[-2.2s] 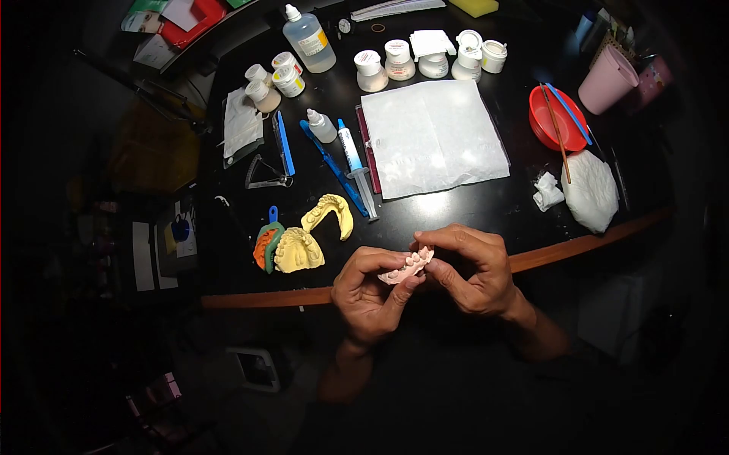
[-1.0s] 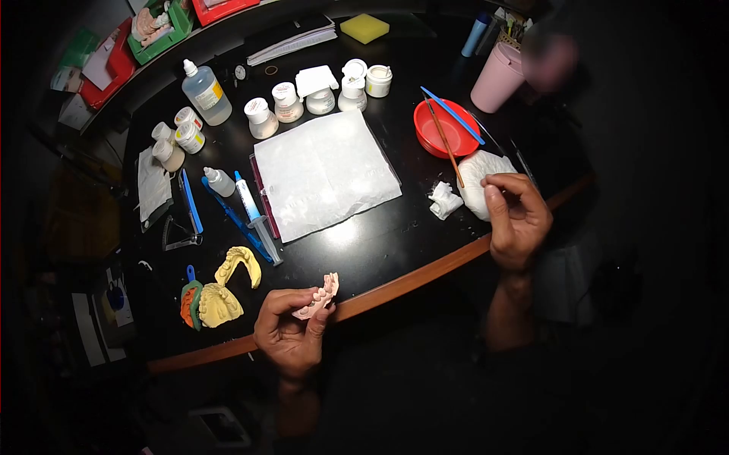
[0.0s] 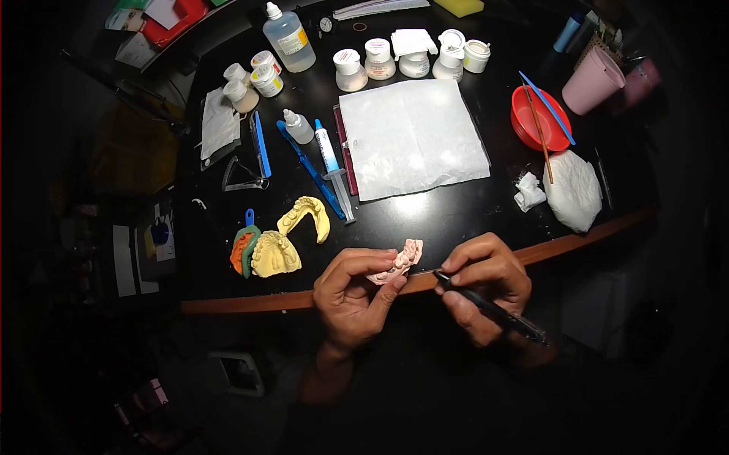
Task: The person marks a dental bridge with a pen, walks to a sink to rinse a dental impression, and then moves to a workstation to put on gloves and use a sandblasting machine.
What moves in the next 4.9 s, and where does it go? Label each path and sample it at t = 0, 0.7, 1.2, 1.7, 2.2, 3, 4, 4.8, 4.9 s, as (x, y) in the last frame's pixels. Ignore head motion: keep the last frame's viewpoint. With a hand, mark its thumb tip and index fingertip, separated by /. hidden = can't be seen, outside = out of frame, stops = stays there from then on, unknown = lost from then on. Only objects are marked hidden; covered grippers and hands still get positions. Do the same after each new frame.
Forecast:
pink dental model with bridge: (400, 263) (396, 256) (394, 261) (392, 264) (394, 262) (396, 255) (383, 270) (142, 345) (140, 342)
black pen: (490, 307) (518, 272) (461, 232) (462, 242) (499, 248) (465, 288) (485, 278) (443, 277) (435, 276)
left hand: (400, 277)/(388, 261) (396, 271)/(385, 254) (395, 274)/(384, 256) (390, 277)/(381, 258) (396, 277)/(385, 259) (401, 271)/(390, 254) (383, 285)/(371, 269) (146, 348)/(141, 346) (146, 345)/(139, 344)
right hand: (447, 294)/(460, 279) (476, 260)/(472, 277) (463, 257)/(458, 191) (458, 265)/(447, 208) (529, 247)/(467, 244) (413, 277)/(430, 268) (437, 261)/(456, 256) (406, 265)/(405, 266) (394, 267)/(398, 259)

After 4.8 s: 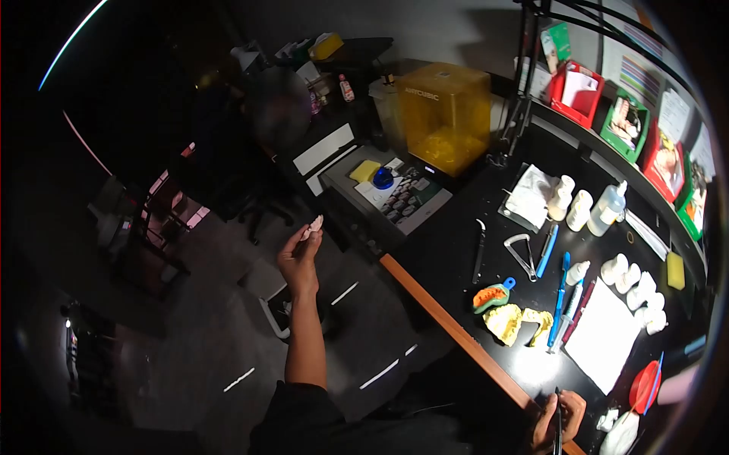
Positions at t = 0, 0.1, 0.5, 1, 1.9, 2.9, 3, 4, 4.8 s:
pink dental model with bridge: (313, 226) (315, 223) (313, 213) (279, 174) hidden hidden hidden hidden hidden
black pen: (558, 421) (560, 417) (558, 412) (559, 402) (539, 437) (538, 445) (539, 446) outside hidden
left hand: (315, 233)/(308, 224) (318, 231)/(310, 221) (316, 220)/(308, 217) (281, 178)/(275, 175) (250, 150)/(243, 157) (247, 149)/(240, 155) (248, 146)/(241, 150) (433, 263)/(436, 258) (517, 328)/(543, 308)
right hand: (556, 400)/(560, 400) (557, 396)/(564, 393) (555, 387)/(561, 385) (555, 383)/(559, 387) (559, 383)/(563, 382) (560, 381)/(562, 380) (560, 382)/(562, 379) outside/(607, 414) unknown

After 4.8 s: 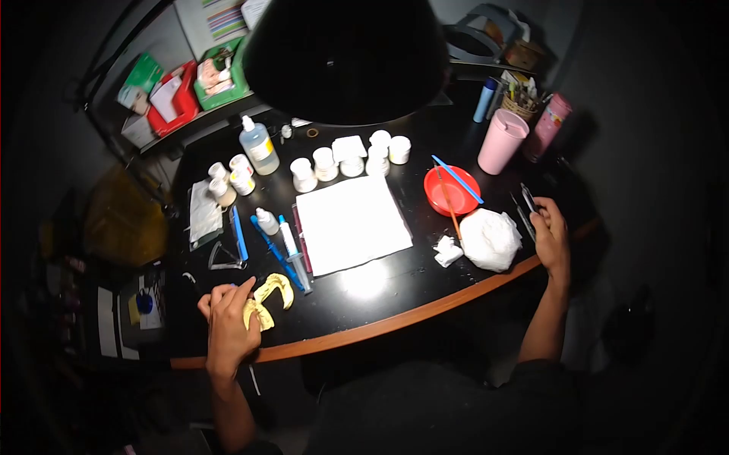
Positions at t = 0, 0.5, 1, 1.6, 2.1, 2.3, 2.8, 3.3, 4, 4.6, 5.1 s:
black pen: (531, 204) (506, 188) hidden hidden hidden hidden (480, 285) hidden hidden hidden hidden
yellow full-palate dental cast: (257, 316) (260, 318) (261, 316) (275, 298) (275, 288) (298, 295) (250, 233) (204, 161) hidden hidden hidden
yellow horseshoe-shaped dental cast: (277, 284) (277, 284) (275, 289) (287, 281) (289, 272) (317, 278) (267, 211) (219, 136) hidden hidden hidden
left hand: (255, 315)/(252, 283) (244, 320)/(250, 307) (243, 311)/(251, 300) (265, 295)/(255, 286) (254, 293)/(256, 283) (269, 297)/(264, 286) (293, 300)/(277, 295) (185, 323)/(166, 319) (178, 323)/(167, 322) stops
right hand: (537, 213)/(534, 204) (513, 197)/(514, 190) (363, 108)/(356, 104) (339, 138)/(336, 132) (294, 255)/(295, 235) (279, 280)/(275, 276) (301, 293)/(290, 301) (190, 170)/(197, 159) (178, 98)/(180, 87) (180, 105)/(184, 83) (179, 85)/(186, 80)

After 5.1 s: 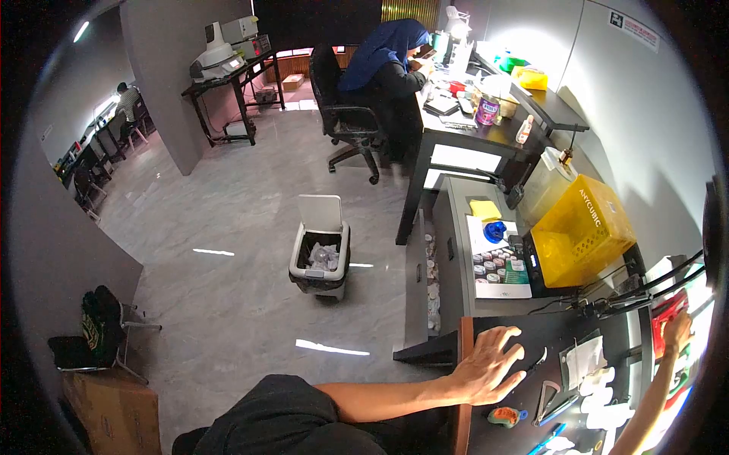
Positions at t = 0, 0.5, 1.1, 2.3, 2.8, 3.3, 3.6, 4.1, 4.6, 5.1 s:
pink dental model with bridge: hidden hidden hidden hidden (391, 139) (387, 148) (432, 196) (493, 446) outside outside
left hand: (521, 374)/(518, 354) (523, 375)/(523, 359) (506, 365)/(515, 355) (396, 143)/(417, 150) (368, 131)/(393, 132) (390, 138)/(401, 138) (433, 185)/(445, 186) (505, 435)/(515, 443) outside outside
right hand: (678, 315)/(678, 319) (687, 318)/(692, 312) outside outside outside outside outside outside outside outside

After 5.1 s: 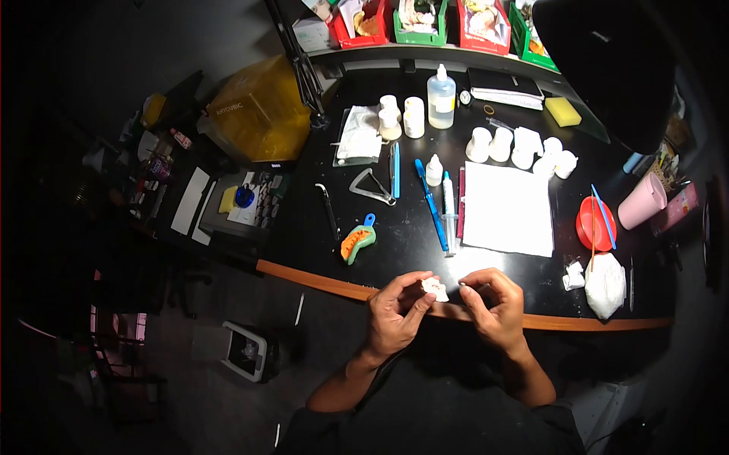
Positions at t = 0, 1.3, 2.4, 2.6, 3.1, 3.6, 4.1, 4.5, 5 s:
pink dental model with bridge: (434, 288) (353, 21) (361, 31) stops
green and orange dental impression with blue handle: (358, 242) (358, 242) (377, 267) (374, 301) (347, 325) (405, 307) (424, 274) (426, 275) (415, 265)
small metal dental crown: (460, 284) hidden hidden hidden hidden hidden hidden hidden (410, 300)
left hand: (431, 295)/(428, 274) (357, 27)/(348, 19) (390, 273)/(377, 255) (387, 309)/(372, 290) (355, 345)/(342, 318) (420, 307)/(410, 315) (396, 269)/(424, 247) (388, 271)/(429, 253) (376, 260)/(415, 241)
right hand: (465, 290)/(468, 286) (495, 294)/(498, 290) (492, 299)/(494, 292) (490, 299)/(491, 291) (494, 312)/(496, 307) (496, 304)/(499, 301) (477, 307)/(478, 301) (433, 320)/(426, 308) (564, 160)/(563, 153)

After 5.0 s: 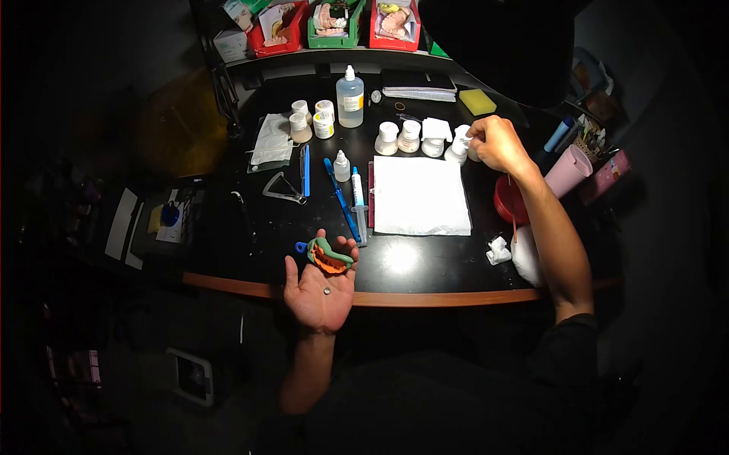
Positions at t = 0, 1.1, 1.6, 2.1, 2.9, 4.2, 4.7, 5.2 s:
green and orange dental impression with blue handle: (328, 257) (323, 257) (327, 248) (302, 177) hidden hidden hidden hidden
left hand: (288, 256)/(324, 232) (287, 257)/(323, 232) (295, 246)/(336, 223) (239, 242)/(245, 274) unknown
right hand: (474, 141)/(472, 136) (349, 295)/(328, 283) (341, 262)/(341, 244) (302, 182)/(313, 182) unknown

